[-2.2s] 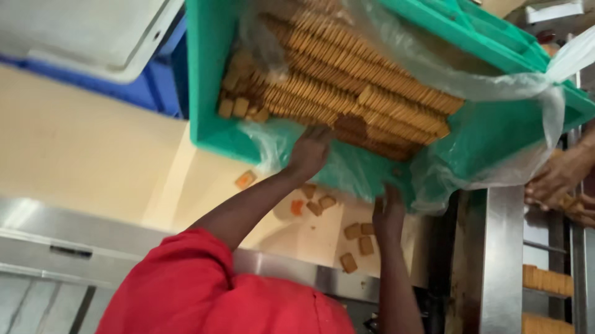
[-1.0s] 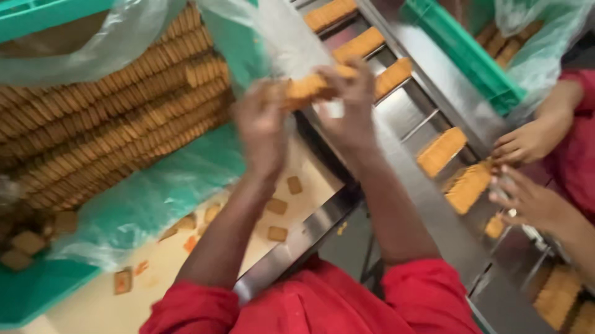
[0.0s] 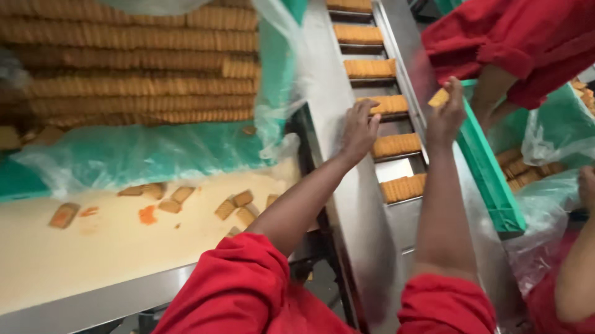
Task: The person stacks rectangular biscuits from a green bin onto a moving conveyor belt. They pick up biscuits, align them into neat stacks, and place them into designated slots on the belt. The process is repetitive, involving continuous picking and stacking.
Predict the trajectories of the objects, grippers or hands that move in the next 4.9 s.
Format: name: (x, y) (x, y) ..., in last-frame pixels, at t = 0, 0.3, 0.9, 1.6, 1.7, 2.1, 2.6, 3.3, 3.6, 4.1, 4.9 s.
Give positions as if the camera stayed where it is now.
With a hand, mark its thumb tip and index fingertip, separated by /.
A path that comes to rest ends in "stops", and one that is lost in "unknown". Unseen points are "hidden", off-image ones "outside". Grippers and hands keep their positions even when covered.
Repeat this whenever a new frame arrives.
stack of rectangular biscuits: (383, 105) (331, 75) hidden hidden hidden hidden hidden hidden hidden hidden hidden
stack of rectangular biscuits: hidden hidden hidden hidden hidden hidden hidden (223, 212) (229, 217) (234, 218) (229, 218)
left hand: (379, 118)/(376, 105) (291, 151)/(299, 144) (141, 93)/(133, 82) (179, 242)/(180, 227) (198, 239)/(195, 222) (227, 215)/(227, 197) (234, 223)/(233, 200) (211, 222)/(218, 199) (212, 231)/(214, 199) (217, 235)/(216, 201) (47, 156)/(30, 135)
right hand: (439, 101)/(445, 83) (285, 154)/(274, 128) (222, 66)/(245, 44) (243, 193)/(258, 174) (256, 213)/(272, 197) (251, 220)/(271, 210) (244, 219)/(263, 208) (223, 214)/(237, 201) (232, 246)/(241, 234) (256, 235)/(257, 214) (247, 221)/(258, 208)

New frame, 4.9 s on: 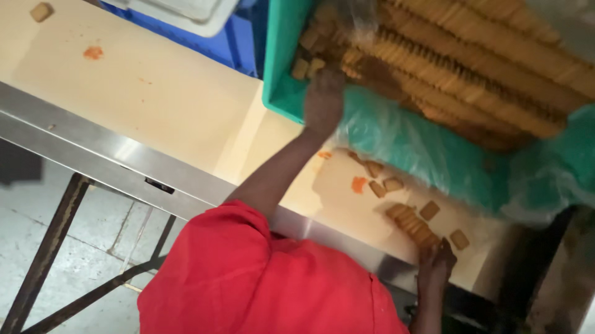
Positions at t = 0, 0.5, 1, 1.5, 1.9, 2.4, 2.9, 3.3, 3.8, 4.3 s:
stack of rectangular biscuits: (413, 225) (414, 226) (411, 228) (413, 227) (413, 225) (414, 224) (412, 224) (413, 226) outside outside
left hand: (338, 98)/(341, 76) (312, 79)/(313, 67) (310, 89)/(314, 71) (331, 84)/(334, 66) (324, 92)/(332, 76) (375, 188)/(383, 171) (388, 211)/(412, 202) (398, 226)/(415, 214) outside outside
right hand: (433, 244)/(446, 237) (432, 242)/(442, 238) (432, 240)/(442, 238) (431, 245)/(442, 239) (434, 243)/(445, 238) (434, 244)/(447, 237) (414, 242)/(435, 224) (409, 238)/(427, 224) outside outside

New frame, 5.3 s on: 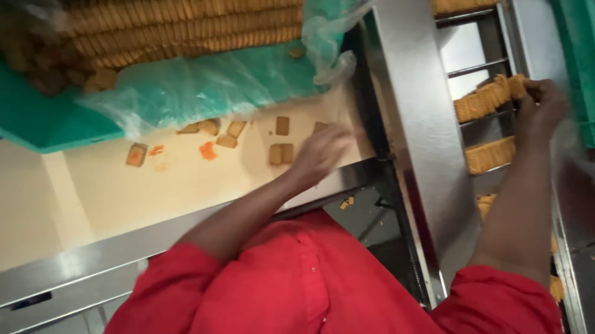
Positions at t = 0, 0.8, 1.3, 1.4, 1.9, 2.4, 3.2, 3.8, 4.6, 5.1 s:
stack of rectangular biscuits: hidden hidden hidden hidden (104, 33) (114, 19) (131, 27) (202, 168) stops
left hand: (347, 147)/(352, 138) (513, 75)/(529, 65) (339, 149)/(347, 141) (254, 123)/(257, 114) (71, 48)/(36, 12) (113, 47)/(96, 23) (120, 52)/(110, 26) (177, 176)/(183, 154) (168, 179)/(156, 154) (172, 171)/(179, 145)
right hand: (529, 100)/(526, 90) (521, 105)/(510, 93) (411, 71)/(408, 49) (399, 72)/(397, 50) (161, 57)/(149, 42) (126, 35)/outside (138, 33)/(135, 8) (224, 170)/(219, 156) (220, 181)/(218, 151) (223, 182)/(223, 148)

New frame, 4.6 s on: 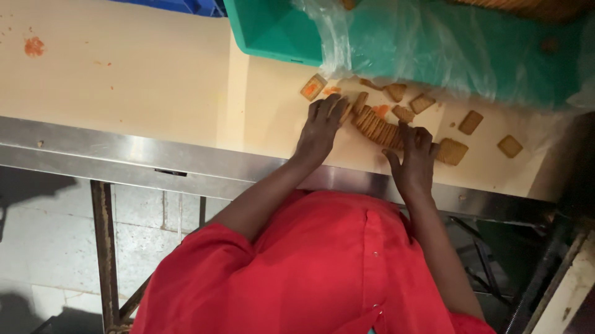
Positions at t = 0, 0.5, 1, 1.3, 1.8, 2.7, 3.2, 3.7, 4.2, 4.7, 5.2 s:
stack of rectangular biscuits: (377, 127) (380, 128) (382, 131) (380, 132) (378, 129) outside outside hidden hidden hidden hidden
stack of rectangular biscuits: hidden hidden hidden hidden hidden hidden hidden hidden (447, 155) (419, 154) (418, 149)
left hand: (335, 126)/(344, 97) (346, 120)/(369, 97) (341, 124)/(367, 98) (365, 142)/(376, 110) (362, 138)/(370, 115) outside outside (349, 142)/(346, 125) (355, 140)/(357, 116) (405, 159)/(413, 128) (409, 164)/(410, 147)
right hand: (386, 153)/(404, 122) (386, 154)/(410, 121) (389, 153)/(416, 124) (384, 152)/(400, 124) (382, 146)/(396, 122) outside outside outside (446, 160)/(467, 152) (418, 165)/(437, 138) (413, 167)/(431, 138)

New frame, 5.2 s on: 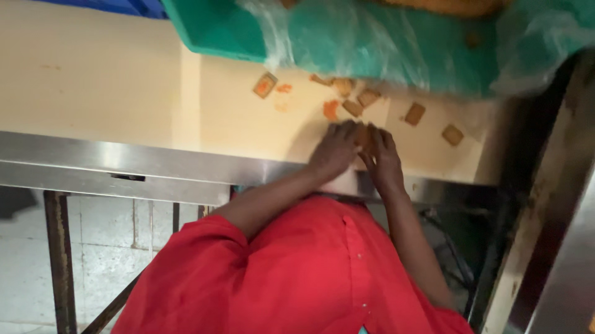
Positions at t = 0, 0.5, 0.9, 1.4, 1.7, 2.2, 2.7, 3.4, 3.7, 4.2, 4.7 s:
stack of rectangular biscuits: (363, 137) (390, 140) (394, 143) (376, 137) (370, 141) (359, 138) (527, 243) outside outside outside outside
left hand: (357, 152)/(356, 136) (394, 22)/outside outside (367, 149)/(376, 127) (349, 156)/(364, 127) (349, 146)/(356, 126) (472, 220)/(520, 209) outside outside outside outside
right hand: (360, 154)/(373, 125) (380, 149)/(398, 130) (381, 149)/(403, 129) (369, 148)/(391, 130) (369, 163)/(390, 128) (360, 149)/(374, 130) (508, 258)/(563, 256) outside outside outside outside

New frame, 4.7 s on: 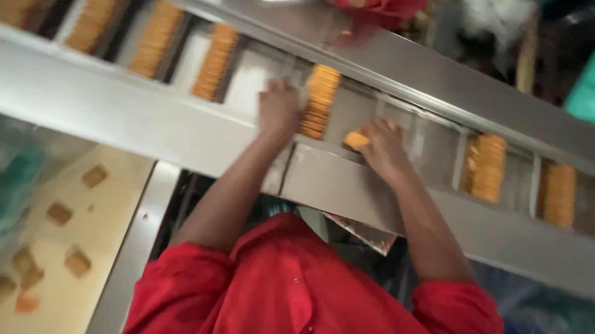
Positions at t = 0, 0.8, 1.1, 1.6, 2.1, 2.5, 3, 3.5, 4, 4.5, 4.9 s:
small bunch of biscuits: (357, 140) (110, 256) (50, 265) (47, 286) (73, 227) (96, 219) (96, 219) (96, 219) (96, 219) (96, 219) hidden
rectangular biscuit: (212, 199) outside outside hidden hidden hidden hidden hidden hidden hidden hidden
stack of rectangular biscuits: hidden hidden hidden hidden outside outside outside outside (56, 286) outside (24, 3)
left hand: (298, 109)/(295, 93) (106, 266)/(86, 255) (40, 315)/(14, 313) (68, 284)/(53, 276) outside outside outside outside (78, 294)/(35, 293) (12, 262)/outside (49, 37)/outside
right hand: (361, 146)/(361, 134) (174, 221)/(165, 210) (91, 240)/(78, 234) (83, 272)/(58, 263) (81, 233)/(65, 218) outside outside (23, 248)/outside (83, 279)/(45, 273) (43, 227)/outside (66, 27)/outside

